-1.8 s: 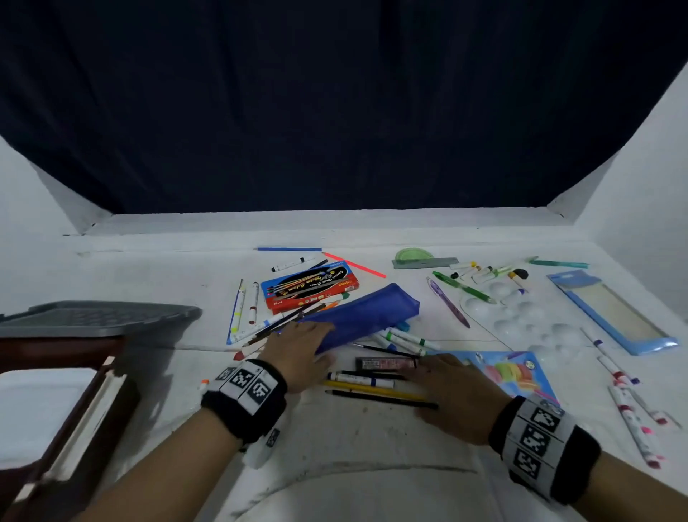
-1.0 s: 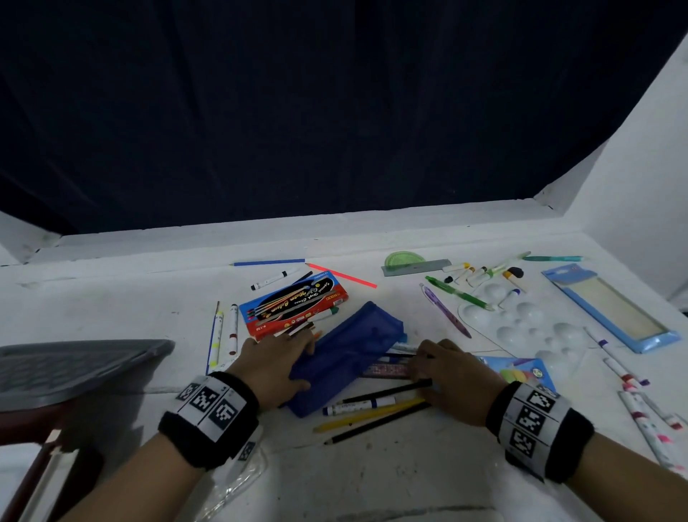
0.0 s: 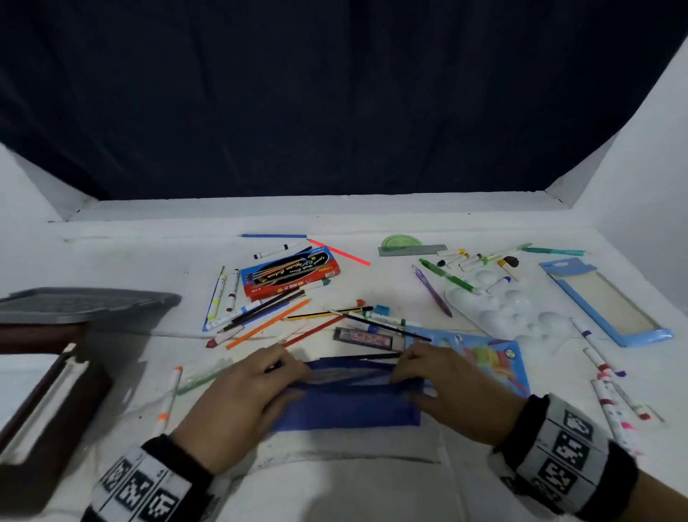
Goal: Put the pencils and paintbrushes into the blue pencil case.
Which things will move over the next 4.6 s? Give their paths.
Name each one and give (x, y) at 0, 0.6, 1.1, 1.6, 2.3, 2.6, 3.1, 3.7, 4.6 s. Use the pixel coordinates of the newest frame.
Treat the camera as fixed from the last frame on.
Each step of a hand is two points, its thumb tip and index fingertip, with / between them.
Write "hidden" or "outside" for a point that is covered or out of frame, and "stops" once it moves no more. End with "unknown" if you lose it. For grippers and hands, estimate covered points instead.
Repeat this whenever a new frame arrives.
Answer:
blue mesh pencil case: (349, 396) (334, 414) (290, 390) (280, 382) (302, 352) (277, 350) (278, 370) (273, 373) (248, 387)
small flat pencil lead case: (363, 338) (363, 338) (352, 335) (319, 319) (299, 362) (278, 358) (280, 379) (257, 393) (248, 403)
small light blue sharpener: (382, 311) (382, 311) hidden hidden hidden hidden (370, 303) (283, 383) (264, 399)
yellow and black striped pencil: (323, 313) (323, 313) (323, 313) (323, 313) (323, 313) (323, 313) (323, 313) (323, 313) (289, 307)
left hand: (307, 393)/(315, 384) (281, 419)/(306, 387) (229, 426)/(260, 361) (233, 397)/(252, 367) (272, 377)/(276, 332) (240, 380)/(242, 336) (240, 385)/(253, 350) (230, 397)/(240, 355) (213, 405)/(224, 363)
right hand: (405, 390)/(383, 382) (386, 431)/(374, 413) (370, 340)/(376, 342) (346, 318)/(332, 319) (357, 298)/(344, 300) (383, 306)/(374, 300) (362, 310)/(354, 300) (330, 293)/(318, 295) (326, 309)/(309, 304)

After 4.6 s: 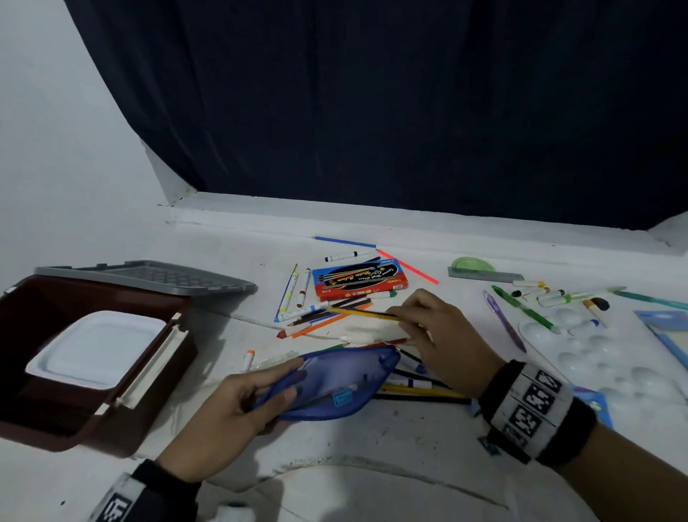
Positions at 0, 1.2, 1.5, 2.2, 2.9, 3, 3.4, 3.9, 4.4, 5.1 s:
blue mesh pencil case: (328, 382) (427, 321) (424, 313) (470, 312) (505, 335) (512, 342) (532, 341) (553, 351) (623, 351) (604, 300)
yellow and black striped pencil: (365, 313) (425, 337) (427, 329) (462, 334) (501, 340) (509, 347) (528, 344) (547, 354) hidden hidden
purple pen: (504, 320) (494, 301) (495, 301) (443, 307) (504, 325) (512, 328) (549, 339) (563, 346) hidden hidden
green pen: (525, 309) (525, 309) (525, 309) (525, 309) (525, 309) (525, 309) (511, 296) (562, 288) (591, 369) (603, 309)
left hand: (296, 392)/(309, 354) (390, 330)/(403, 300) (393, 321)/(408, 294) (419, 337)/(438, 312) (463, 345)/(474, 313) (472, 351)/(479, 318) (494, 357)/(493, 322) (519, 361)/(516, 327) (583, 370)/(598, 332) (610, 314)/(548, 285)
right hand: (402, 321)/(385, 313) (504, 325)/(493, 318) (516, 323)/(505, 305) (455, 327)/(451, 326) (582, 300)/(568, 298) (571, 309)/(560, 304) (541, 313)/(531, 312) (595, 309)/(582, 296) (649, 362)/(618, 357) (608, 299)/(602, 299)

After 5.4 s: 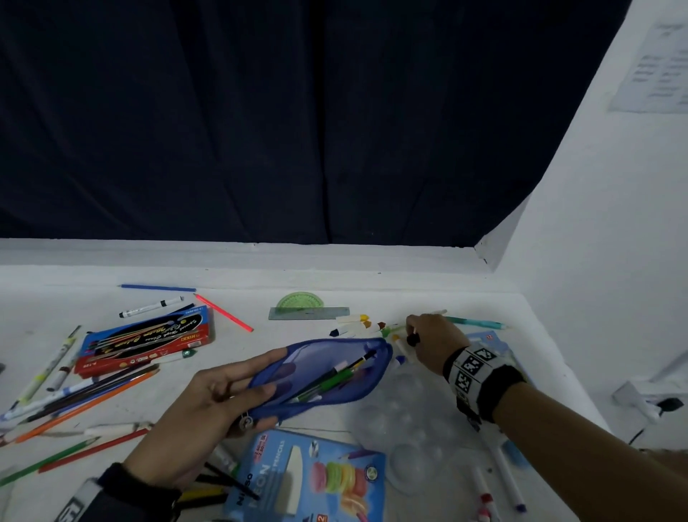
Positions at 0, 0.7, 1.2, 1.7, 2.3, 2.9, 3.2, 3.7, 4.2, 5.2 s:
blue mesh pencil case: (320, 376) (329, 372) (336, 363) (339, 368) (354, 349) (345, 364) (318, 381) (251, 402) (195, 395) (65, 475)
green pen: (331, 381) (347, 376) (345, 372) (348, 375) (361, 363) (360, 374) (331, 388) hidden hidden hidden
small black round eraser: (413, 339) (375, 360) (336, 382) (338, 387) (344, 386) (351, 385) hidden hidden hidden hidden
pale green and white pen: (400, 325) (397, 325) (395, 325) (373, 289) (365, 352) (356, 367) (328, 382) (274, 382) (218, 383) hidden
teal pen: (475, 323) (475, 323) (475, 323) (475, 323) (475, 323) (434, 327) (375, 297) (267, 405) (196, 407) (68, 477)
short grey ruler: (308, 313) (308, 313) (308, 313) (308, 313) (308, 313) (308, 313) (308, 313) (308, 313) (287, 315) (45, 431)
left hand: (291, 400)/(291, 354) (289, 395)/(302, 353) (294, 384)/(303, 343) (302, 396)/(312, 351) (317, 380)/(326, 332) (304, 383)/(315, 345) (274, 406)/(285, 361) (221, 434)/(241, 380) (138, 442)/(160, 386) (11, 508)/(60, 443)
right hand: (416, 336)/(415, 335) (374, 328)/(366, 325) (420, 327)/(407, 322) (377, 291)/(369, 296) (404, 294)/(397, 295) (450, 328)/(445, 326) (379, 304)/(377, 303) (266, 400)/(257, 396) (303, 315)/(299, 308) (39, 446)/(30, 450)

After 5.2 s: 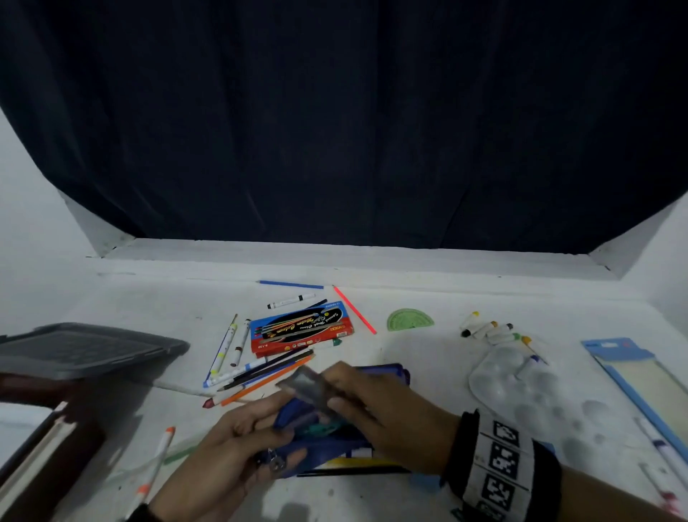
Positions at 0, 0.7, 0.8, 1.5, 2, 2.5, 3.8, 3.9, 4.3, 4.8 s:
blue mesh pencil case: (328, 425) (334, 417) (334, 417) (317, 426) (268, 503) (225, 520) (218, 439) (223, 438) (258, 446) (292, 510)
small black round eraser: hidden hidden hidden (336, 436) (298, 508) hidden (234, 458) (239, 459) (276, 472) outside
pale green and white pen: hidden (340, 414) (340, 412) (323, 423) (277, 495) outside (227, 435) (230, 435) (266, 444) (307, 511)
teal pen: (320, 428) (342, 422) (342, 418) (328, 429) (269, 520) hidden (166, 441) (176, 440) (220, 456) hidden
green protractor: (410, 320) (410, 320) (407, 323) (390, 350) (276, 441) hidden hidden hidden hidden hidden
red and blue pencil box: (301, 328) (301, 328) (301, 328) (301, 328) (301, 328) (301, 328) (288, 324) (286, 312) (374, 318) (404, 332)
left hand: (296, 446)/(318, 399) (289, 444)/(305, 396) (287, 439)/(301, 395) (271, 458)/(285, 405) outside/(240, 471) outside/(210, 492) (152, 456)/(200, 407) (167, 456)/(203, 409) (195, 459)/(231, 418) (236, 496)/(276, 465)
right hand: (328, 396)/(320, 399) (350, 342)/(339, 348) (370, 318)/(360, 323) (388, 355)/(393, 338) (258, 443)/(244, 447) outside (306, 336)/(279, 317) (317, 324)/(292, 305) (397, 331)/(385, 305) (333, 459)/(329, 457)

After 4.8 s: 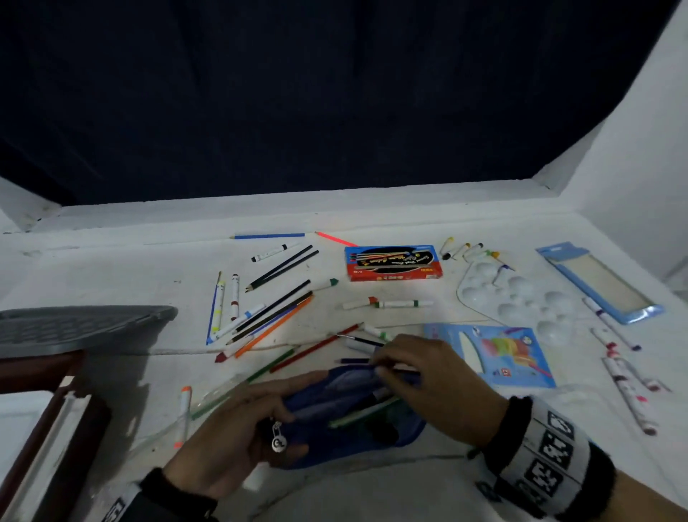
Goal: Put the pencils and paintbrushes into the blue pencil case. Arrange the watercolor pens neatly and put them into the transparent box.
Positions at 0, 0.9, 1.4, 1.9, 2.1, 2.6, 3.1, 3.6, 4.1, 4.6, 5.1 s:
blue mesh pencil case: (349, 415) (360, 443) (364, 478) (312, 463) (310, 455) (289, 464) (50, 462) outside outside outside outside
pale green and white pen: (363, 412) (381, 462) hidden hidden hidden hidden hidden hidden hidden hidden hidden
left hand: (291, 418)/(324, 384) (334, 498)/(339, 468) (312, 501)/(325, 497) (255, 475)/(260, 469) (211, 475)/(218, 463) (199, 521)/(212, 491) outside outside outside outside outside
right hand: (377, 366)/(370, 367) (415, 456)/(382, 425) (299, 484)/(311, 474) (341, 439)/(326, 436) (397, 423)/(389, 421) (328, 469)/(321, 448) outside/(39, 495) outside outside outside (39, 450)/(32, 428)

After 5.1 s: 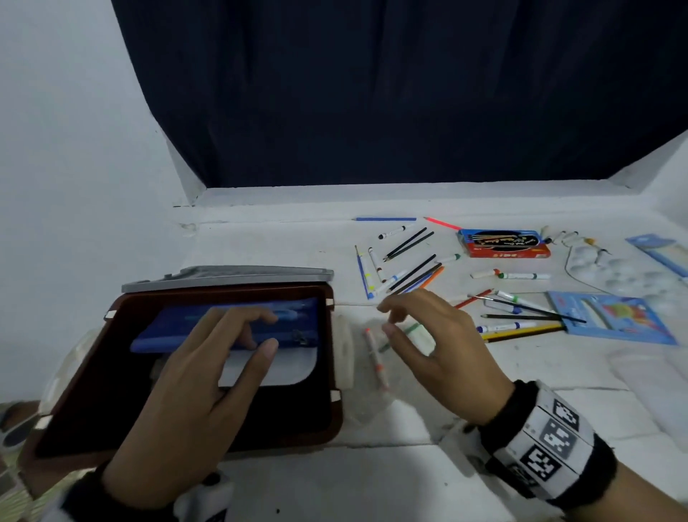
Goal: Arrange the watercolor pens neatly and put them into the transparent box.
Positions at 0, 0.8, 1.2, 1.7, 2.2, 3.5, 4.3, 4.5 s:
red and blue pencil box: (504, 243) (504, 243) (487, 244) (489, 232) (583, 270) (553, 370) (429, 415) (429, 410)
clear plastic pen tray: (382, 371) (412, 344) (426, 328) (491, 293) (559, 333) (542, 367) (575, 367) (575, 367)
left hand: (275, 344)/(284, 325) (435, 357)/(416, 307) (437, 336)/(462, 285) (476, 290)/(492, 272) (571, 352)/(563, 329) (500, 366)/(507, 346) (408, 347)/(418, 337) (434, 377)/(425, 361)
right hand: (387, 326)/(381, 311) (545, 273)/(534, 264) (505, 256)/(489, 229) (497, 246)/(484, 210) (594, 272)/(578, 230) (573, 357)/(517, 333) (452, 441)/(427, 373) (433, 443)/(425, 375)

